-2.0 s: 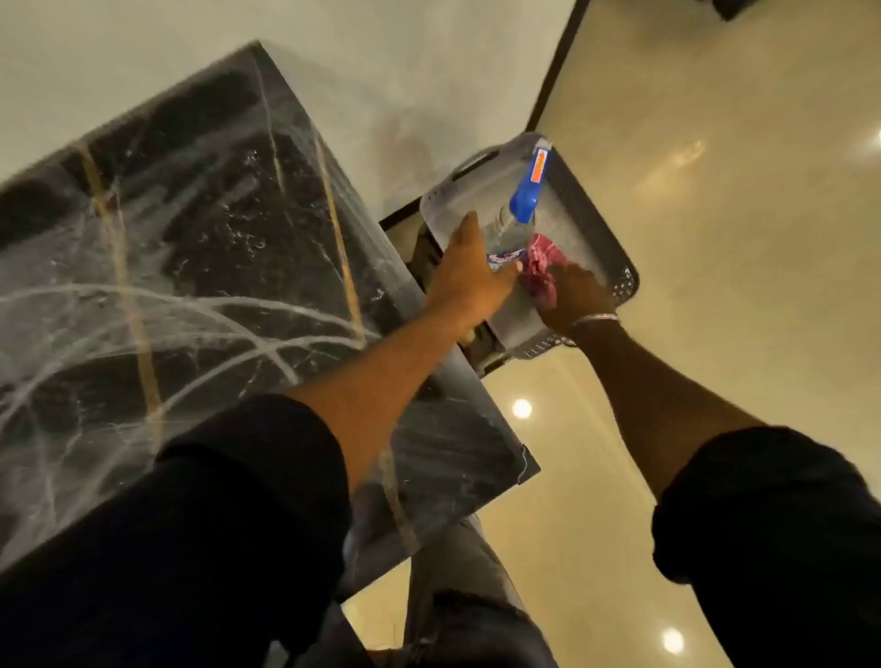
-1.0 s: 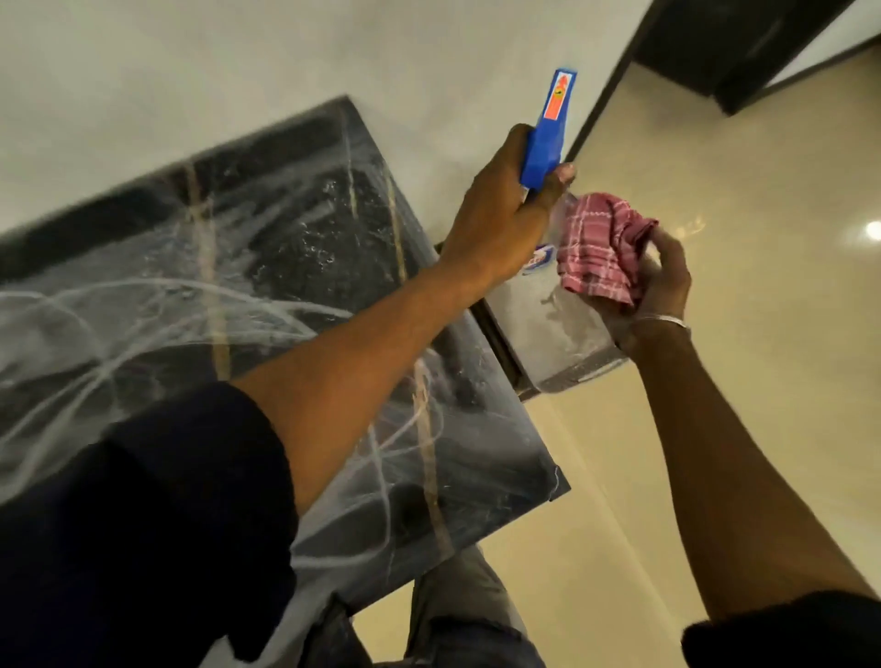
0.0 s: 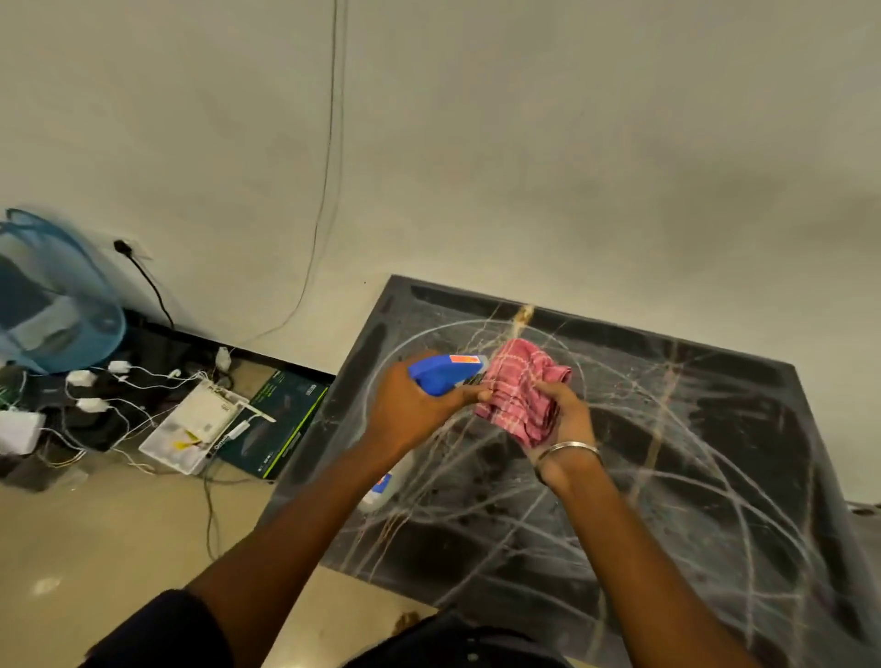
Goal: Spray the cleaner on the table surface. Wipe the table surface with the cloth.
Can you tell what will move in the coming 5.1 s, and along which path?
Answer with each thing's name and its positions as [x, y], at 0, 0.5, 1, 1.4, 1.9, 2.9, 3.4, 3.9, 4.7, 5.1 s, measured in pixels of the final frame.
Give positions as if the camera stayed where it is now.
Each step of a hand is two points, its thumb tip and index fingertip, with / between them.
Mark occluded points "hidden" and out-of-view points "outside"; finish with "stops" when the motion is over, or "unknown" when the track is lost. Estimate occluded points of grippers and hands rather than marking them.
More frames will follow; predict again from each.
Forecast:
clear spray bottle with blue nozzle: [432, 377] [414, 347] [375, 316] [346, 286] [346, 274] [340, 265] [338, 267] [337, 281] [337, 288] [337, 292]
pink checked cloth: [520, 388] [488, 360] [441, 332] [399, 316] [434, 298] [434, 288] [405, 285] [374, 282] [379, 307] [411, 312]
left hand: [488, 391]/[465, 383] [457, 357]/[431, 365] [403, 319]/[393, 318] [367, 292]/[360, 294] [365, 283]/[354, 286] [359, 272]/[347, 274] [356, 271]/[348, 275] [350, 288]/[342, 288] [348, 298]/[338, 296] [349, 302]/[339, 299]
right hand: [531, 388]/[514, 378] [495, 351]/[486, 350] [447, 326]/[442, 323] [404, 312]/[403, 312] [428, 287]/[448, 291] [425, 305]/[434, 287] [402, 307]/[403, 285] [358, 301]/[370, 282] [369, 334]/[374, 308] [396, 332]/[411, 311]

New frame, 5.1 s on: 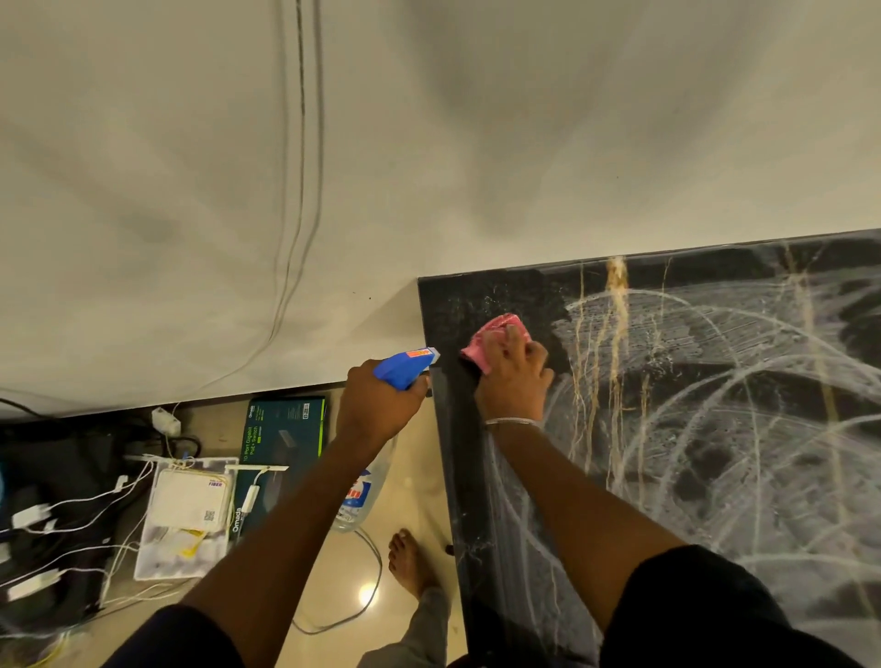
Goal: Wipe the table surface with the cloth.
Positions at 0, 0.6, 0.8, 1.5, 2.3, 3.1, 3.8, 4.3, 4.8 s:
clear spray bottle with blue nozzle: [399, 372] [399, 388] [395, 399] [397, 440] [392, 459] [407, 502] [411, 543] [391, 547] [406, 553]
pink checked cloth: [493, 339] [531, 352] [450, 373] [466, 394] [446, 422] [446, 444] [464, 463] [572, 461] [500, 504]
left hand: [420, 375]/[404, 379] [418, 391]/[404, 396] [416, 402]/[400, 407] [424, 440]/[409, 449] [417, 462]/[403, 468] [432, 503]/[416, 500] [440, 542]/[427, 557] [420, 550]/[403, 565] [430, 559]/[411, 563]
right hand: [485, 376]/[491, 337] [528, 385]/[530, 351] [441, 415]/[440, 375] [464, 433]/[465, 392] [434, 467]/[438, 421] [428, 496]/[430, 453] [450, 514]/[451, 467] [562, 498]/[575, 464] [498, 546]/[498, 499]

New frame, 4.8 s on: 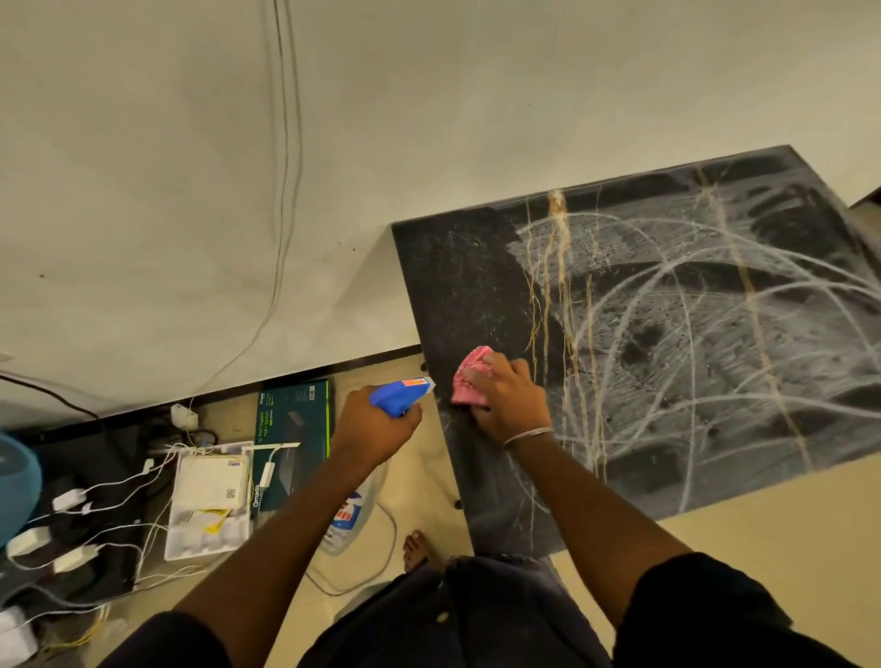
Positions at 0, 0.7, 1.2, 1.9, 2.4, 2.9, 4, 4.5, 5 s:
clear spray bottle with blue nozzle: [394, 399] [402, 415] [404, 433] [393, 439] [379, 452] [392, 467] [419, 505] [439, 547] [433, 529]
pink checked cloth: [472, 375] [450, 403] [452, 405] [486, 396] [443, 398] [451, 449] [471, 555] [567, 492] [503, 504]
left hand: [414, 403]/[399, 407] [422, 418]/[406, 418] [426, 437]/[412, 439] [416, 442]/[401, 446] [401, 453]/[387, 467] [418, 469]/[407, 480] [448, 501]/[439, 517] [463, 546]/[454, 565] [459, 528]/[448, 540]
right hand: [474, 408]/[470, 373] [449, 435]/[444, 402] [440, 438]/[444, 404] [479, 424]/[486, 390] [458, 428]/[430, 394] [466, 486]/[438, 451] [488, 573]/[456, 537] [566, 538]/[567, 498] [512, 542]/[498, 504]

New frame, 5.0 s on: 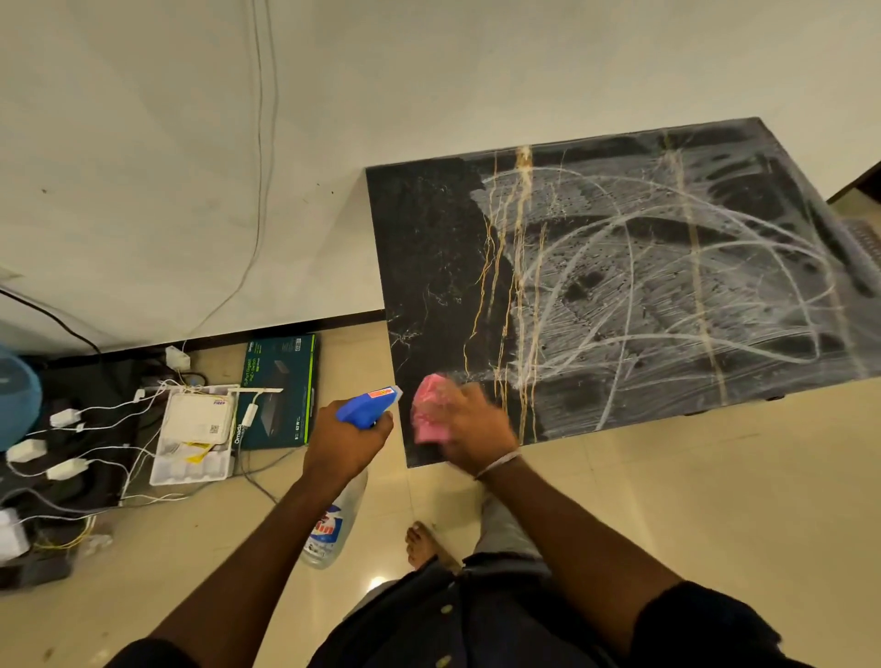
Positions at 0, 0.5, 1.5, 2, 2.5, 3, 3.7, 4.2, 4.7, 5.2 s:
clear spray bottle with blue nozzle: [361, 412] [369, 399] [408, 370] [432, 358] [439, 337] [440, 312] [444, 284] [426, 284] [413, 278] [414, 272]
pink checked cloth: [432, 406] [424, 394] [524, 379] [472, 360] [566, 332] [493, 329] [464, 330] [487, 290] [545, 264] [470, 275]
left hand: [385, 414]/[373, 422] [393, 402]/[380, 410] [430, 372]/[414, 375] [453, 364]/[438, 363] [456, 343]/[442, 342] [459, 322]/[448, 323] [462, 294]/[445, 291] [440, 293]/[424, 292] [426, 285]/[413, 286] [432, 280]/[415, 280]
right hand: [437, 439]/[428, 405] [421, 424]/[418, 389] [524, 416]/[522, 381] [468, 388]/[465, 360] [560, 358]/[569, 332] [492, 362]/[484, 331] [468, 364]/[456, 331] [487, 318]/[482, 289] [539, 288]/[543, 264] [477, 303]/[463, 276]

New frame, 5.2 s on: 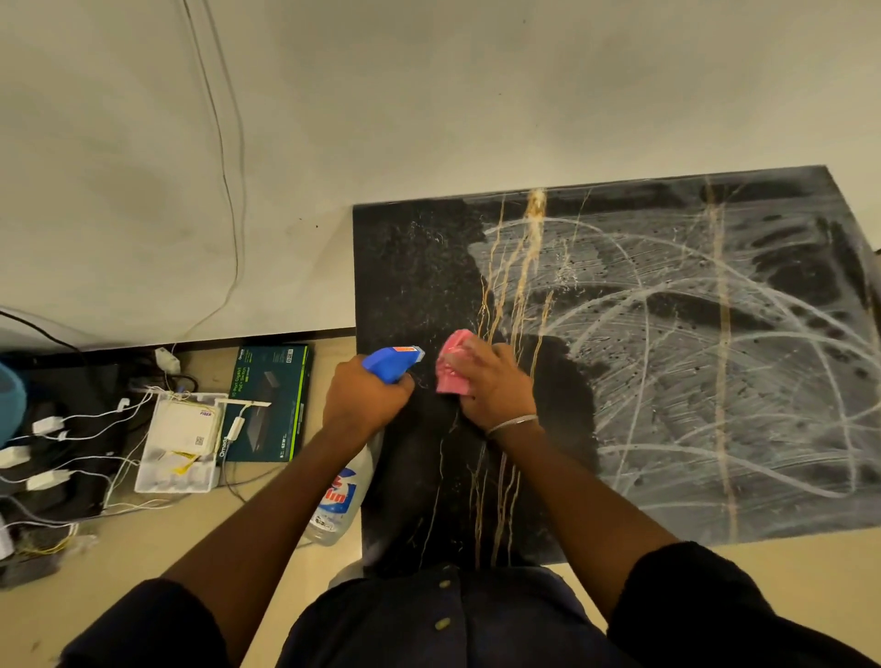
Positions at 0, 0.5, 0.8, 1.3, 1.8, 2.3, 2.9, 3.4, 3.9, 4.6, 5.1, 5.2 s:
clear spray bottle with blue nozzle: [387, 365] [379, 362] [392, 364] [456, 384] [415, 373] [375, 354] [371, 320] [363, 297] [363, 285] [373, 283] [389, 333] [404, 338]
pink checked cloth: [456, 361] [451, 336] [483, 355] [547, 391] [560, 324] [451, 312] [437, 295] [521, 248] [512, 225] [514, 204] [443, 237] [458, 243]
left hand: [406, 377]/[388, 373] [396, 372]/[381, 370] [411, 376]/[395, 370] [472, 400]/[457, 388] [449, 375]/[427, 376] [409, 353]/[390, 358] [404, 319]/[385, 322] [393, 296]/[376, 303] [391, 283]/[372, 280] [397, 282]/[381, 283] [418, 330]/[399, 340] [431, 336]/[415, 346]
right hand: [460, 394]/[447, 361] [456, 366]/[447, 331] [483, 354]/[482, 337] [556, 388]/[532, 372] [556, 338]/[565, 309] [422, 347]/[429, 313] [414, 325]/[418, 295] [508, 265]/[526, 248] [515, 252]/[514, 226] [530, 235]/[516, 203] [459, 270]/[437, 232] [479, 274]/[453, 238]

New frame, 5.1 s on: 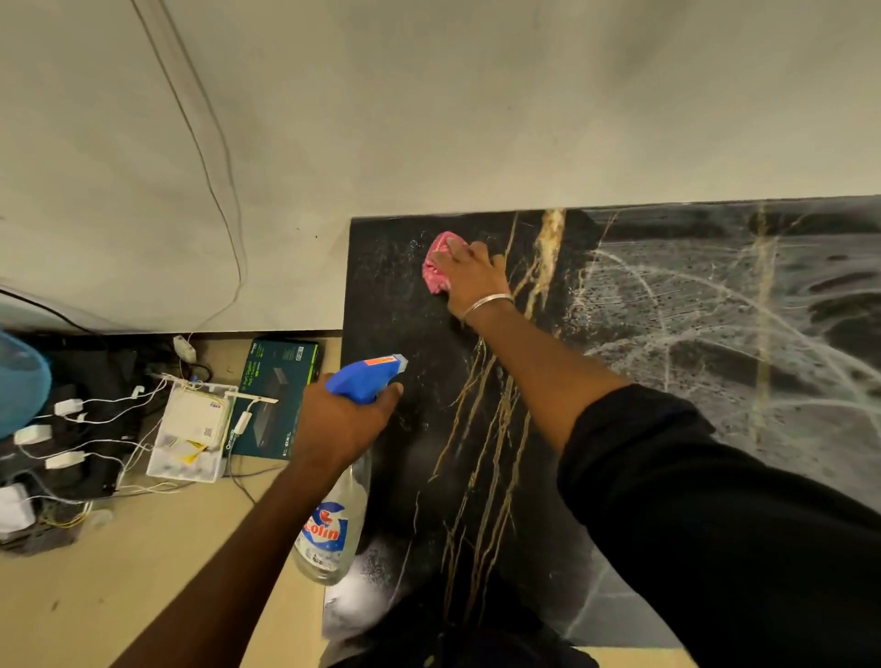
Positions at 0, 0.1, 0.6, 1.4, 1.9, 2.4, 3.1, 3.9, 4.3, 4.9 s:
clear spray bottle with blue nozzle: [361, 381] [375, 391] [415, 404] [458, 406] [443, 407] [437, 420] [438, 454] [494, 496] [494, 502] [477, 516]
pink checked cloth: [443, 262] [459, 269] [544, 266] [543, 317] [636, 335] [523, 384] [502, 430] [534, 465] [635, 457] [623, 481]
left hand: [393, 380]/[372, 389] [406, 390]/[387, 399] [445, 406]/[427, 411] [486, 412]/[477, 420] [468, 418]/[457, 418] [461, 432]/[449, 428] [461, 470]/[447, 460] [515, 509]/[513, 513] [517, 519]/[506, 510] [497, 534]/[483, 525]
right hand: [459, 299]/[438, 255] [480, 304]/[455, 263] [541, 305]/[543, 262] [538, 362]/[534, 315] [634, 384]/[633, 332] [532, 424]/[521, 381] [503, 476]/[492, 424] [538, 538]/[527, 477] [627, 519]/[630, 465] [619, 537]/[617, 488]

